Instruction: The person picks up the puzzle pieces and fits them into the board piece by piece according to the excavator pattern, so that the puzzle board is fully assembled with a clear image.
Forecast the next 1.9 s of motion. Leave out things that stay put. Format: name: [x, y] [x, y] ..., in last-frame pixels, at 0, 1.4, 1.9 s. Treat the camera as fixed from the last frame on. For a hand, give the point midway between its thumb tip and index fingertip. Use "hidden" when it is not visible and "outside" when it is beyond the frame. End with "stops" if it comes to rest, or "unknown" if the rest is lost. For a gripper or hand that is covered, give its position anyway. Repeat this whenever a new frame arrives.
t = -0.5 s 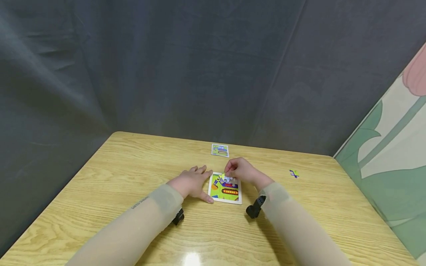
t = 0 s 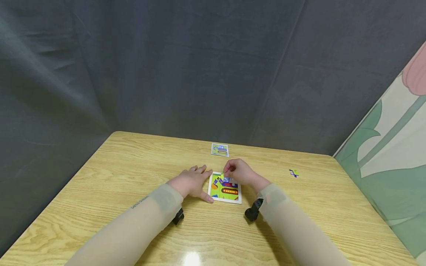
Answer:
right hand: [229, 175] [232, 185] [237, 179]

